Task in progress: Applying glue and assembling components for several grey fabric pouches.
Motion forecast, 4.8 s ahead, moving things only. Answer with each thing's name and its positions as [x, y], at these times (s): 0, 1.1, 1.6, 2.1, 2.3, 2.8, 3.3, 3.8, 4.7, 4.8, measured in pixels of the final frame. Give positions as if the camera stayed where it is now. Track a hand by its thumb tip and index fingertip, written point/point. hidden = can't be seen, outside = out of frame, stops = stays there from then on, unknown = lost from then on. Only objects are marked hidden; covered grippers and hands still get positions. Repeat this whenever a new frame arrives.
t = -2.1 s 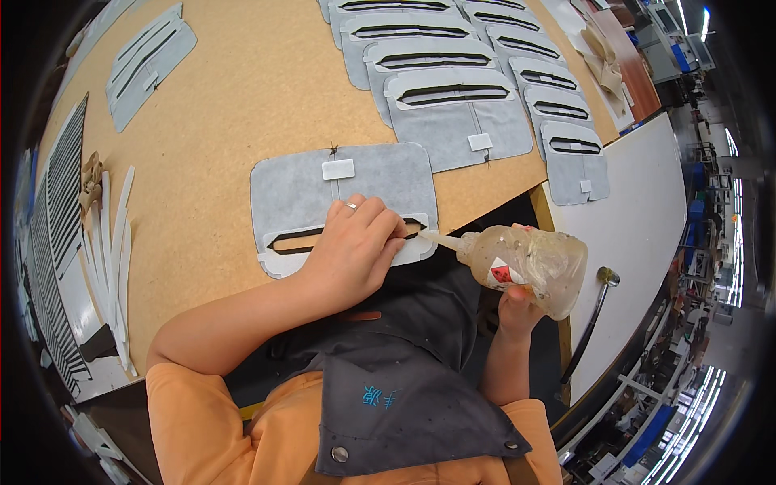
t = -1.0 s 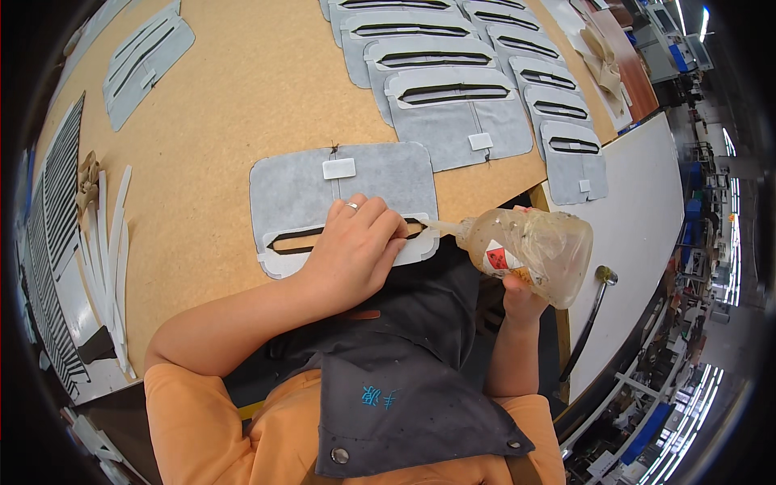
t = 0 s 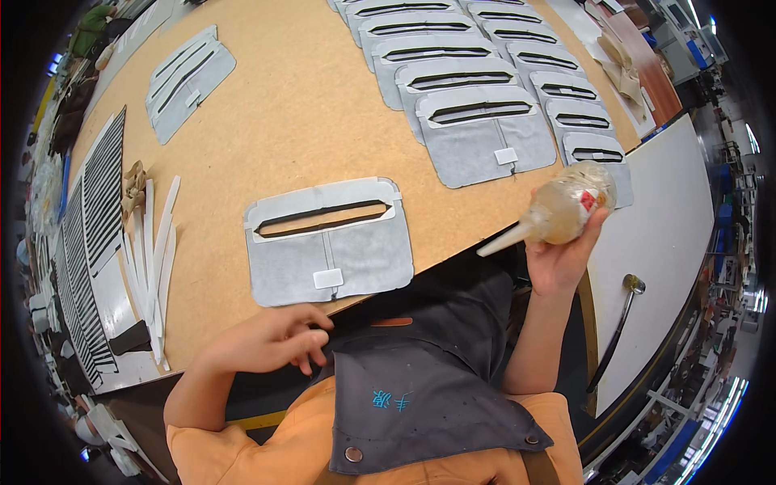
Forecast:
translucent glue bottle: [565, 209] [498, 187] [500, 220] [522, 223] [640, 236] [615, 236] [426, 202] [435, 188] stops
grey fabric pouch panel with slit: [327, 241] [331, 243] [331, 243] [332, 240] [362, 210] [501, 174] [506, 168] stops
grey fabric pouch panel with slit: [192, 90] [192, 90] [192, 90] [192, 90] [192, 90] [192, 90] [197, 85] [261, 236] [288, 284] [289, 282]
left hand: [319, 325]/[324, 335] [363, 229]/[366, 216] [363, 232]/[367, 220] [360, 228]/[359, 221] [387, 203]/[385, 193] [525, 144]/[528, 128] [220, 96]/[221, 89] [306, 254]/[301, 244] [342, 283]/[346, 247] [342, 283]/[348, 246]
right hand: [607, 210]/[561, 181] [483, 209]/[514, 159] [478, 253]/[521, 191] [538, 253]/[532, 190] [659, 250]/[621, 203] [643, 251]/[611, 212] [410, 206]/[432, 152] [358, 191]/[351, 180] [374, 252]/[368, 227] [373, 261]/[367, 241]

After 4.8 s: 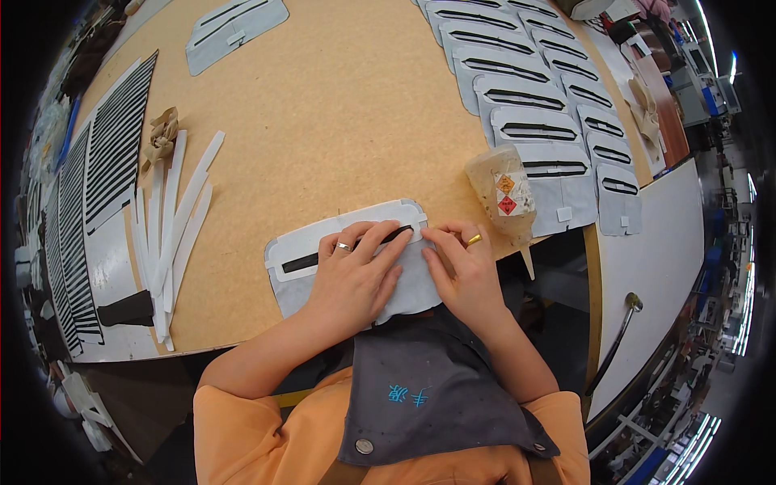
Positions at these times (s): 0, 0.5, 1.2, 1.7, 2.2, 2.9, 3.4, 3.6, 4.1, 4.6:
grey fabric pouch panel with slit: [354, 266] [357, 272] [340, 276] [333, 276] [324, 282] [340, 271] [340, 278] [343, 278] [340, 252] [342, 247]
left hand: [394, 273]/[408, 236] [337, 259]/[336, 213] [294, 254]/[287, 239] [290, 250]/[287, 235] [293, 251]/[291, 231] [367, 283]/[384, 256] [367, 267]/[368, 232] [364, 252]/[364, 215] [356, 234]/[353, 222] [361, 229]/[388, 212]
right hand: [429, 253]/[428, 233] [428, 253]/[429, 229] [330, 291]/[307, 271] [328, 290]/[302, 269] [357, 246]/[339, 219] [367, 201]/[368, 185] [356, 180]/[355, 166] [394, 191]/[389, 169] [407, 208]/[395, 184] [416, 212]/[403, 196]

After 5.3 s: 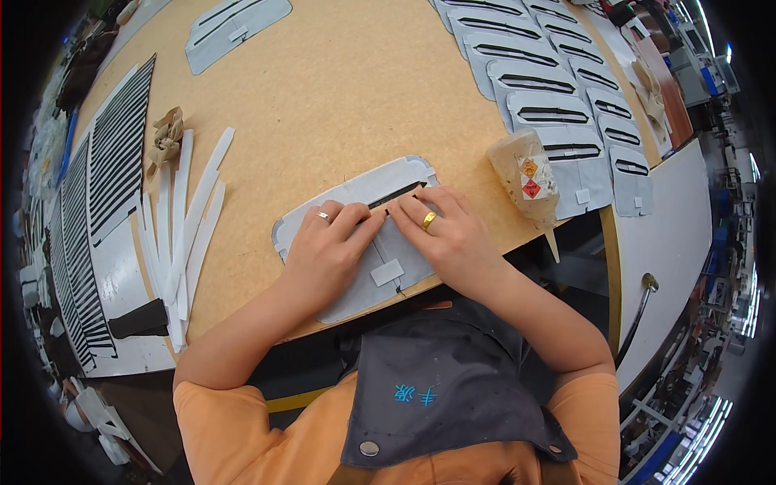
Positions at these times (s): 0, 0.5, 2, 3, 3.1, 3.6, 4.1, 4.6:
grey fabric pouch panel with slit: [369, 238] [386, 236] [387, 236] [384, 238] [385, 238] [384, 237] [348, 175] [345, 187]
left hand: [359, 238]/[377, 214] [363, 231]/[370, 215] [341, 247]/[354, 224] [314, 273]/[322, 252] [339, 263]/[345, 239] [351, 202]/[344, 187] [398, 241]/[395, 229] [389, 209]/[394, 189]
right hand: [421, 227]/[404, 200] [404, 221]/[394, 206] [391, 238]/[376, 220] [400, 247]/[381, 233] [416, 235]/[406, 217] [434, 218]/[421, 203] [448, 197]/[441, 176] [436, 193]/[423, 177]

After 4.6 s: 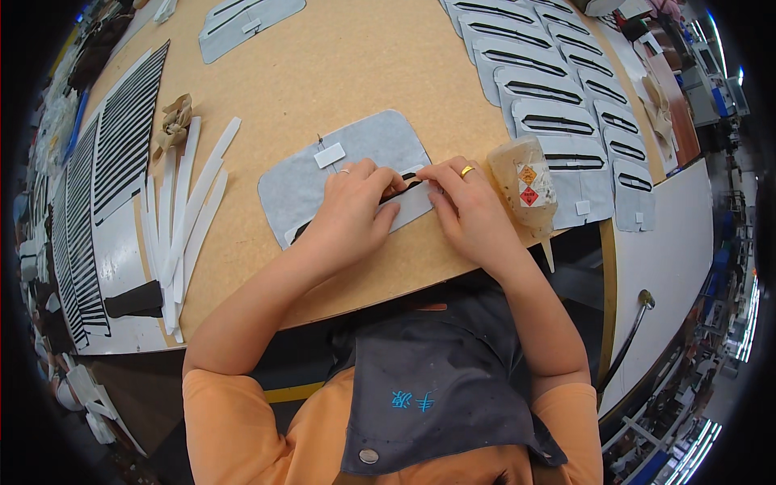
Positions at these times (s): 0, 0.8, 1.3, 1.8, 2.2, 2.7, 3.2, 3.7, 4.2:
left hand: [389, 207]/[395, 187] [359, 220]/[372, 202] [355, 227]/[365, 206] [339, 234]/[350, 223] [339, 242]/[353, 226] [339, 247]/[356, 221] [340, 250]/[345, 229] [318, 271]/[323, 251] [356, 288]/[353, 248]
right hand: [436, 194]/[424, 177] [417, 212]/[409, 189] [402, 219]/[392, 196] [383, 224]/[367, 217] [388, 234]/[372, 225] [405, 237]/[387, 215] [386, 240]/[368, 218] [368, 262]/[344, 243] [450, 222]/[435, 201]

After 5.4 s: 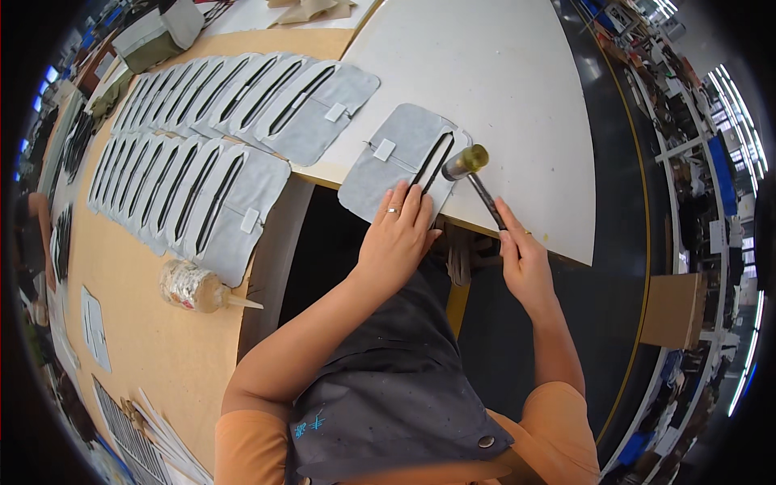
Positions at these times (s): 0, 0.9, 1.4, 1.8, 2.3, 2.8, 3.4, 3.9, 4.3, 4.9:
translucent glue bottle: [196, 289] [196, 289] [196, 289] [196, 289] [202, 291] [214, 289] [236, 292] [228, 318] [229, 274] [213, 318]
grey fabric pouch panel with slit: [404, 165] [402, 170] [391, 162] [139, 283] [206, 359] [219, 359] stops
small mallet with black handle: [485, 198] [450, 192] [480, 156] [487, 182] stops
left hand: [432, 232]/[424, 194] [425, 233]/[426, 198] [385, 203]/[389, 181] [105, 344]/[102, 325] [241, 381]/[226, 369] [245, 353]/[235, 352] stops
right hand: [506, 233]/[503, 197] [474, 230]/[464, 192] [486, 201]/[480, 163] [409, 183]/[399, 166] [208, 303]/[215, 261] [243, 299]/[236, 225] [257, 301]/[255, 232] [254, 337]/[244, 253] [249, 279]/[252, 225] [246, 341]/[227, 249]

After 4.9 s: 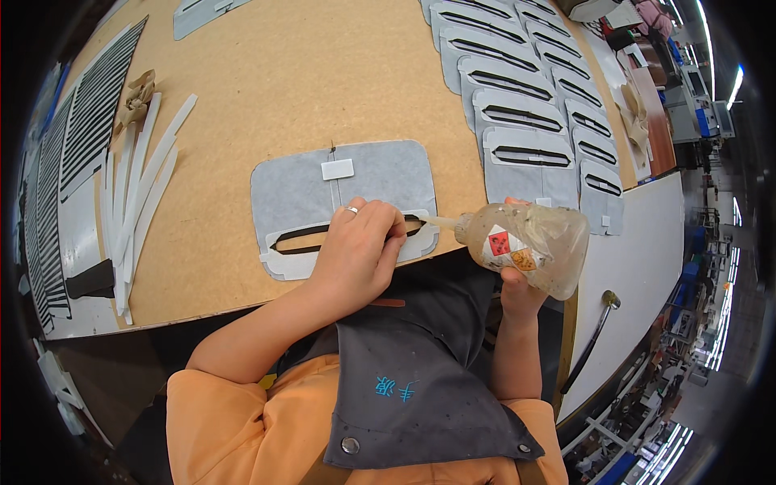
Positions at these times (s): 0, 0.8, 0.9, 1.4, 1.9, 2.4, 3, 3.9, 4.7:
translucent glue bottle: [526, 244] [584, 228] [567, 215] [531, 201] [522, 198] [528, 222] [572, 231] [625, 329] [530, 197]
grey fabric pouch panel with slit: [344, 207] [322, 177] [345, 205] [342, 206] [344, 206] [347, 203] [355, 198] [605, 234] [623, 244]
left hand: [393, 237]/[394, 234] [304, 220]/[307, 229] [325, 275]/[324, 288] [377, 205]/[381, 192] [376, 205]/[380, 195] [377, 204]/[385, 193] [378, 196]/[379, 186] [613, 227]/[616, 222] outside
right hand: [496, 278]/[539, 202] [612, 241]/[575, 198] [597, 235]/[557, 191] [507, 224]/[524, 183] [495, 226]/[521, 180] [515, 247]/[533, 198] [592, 260]/[566, 203] [627, 348]/[624, 305] [528, 198]/[544, 158]

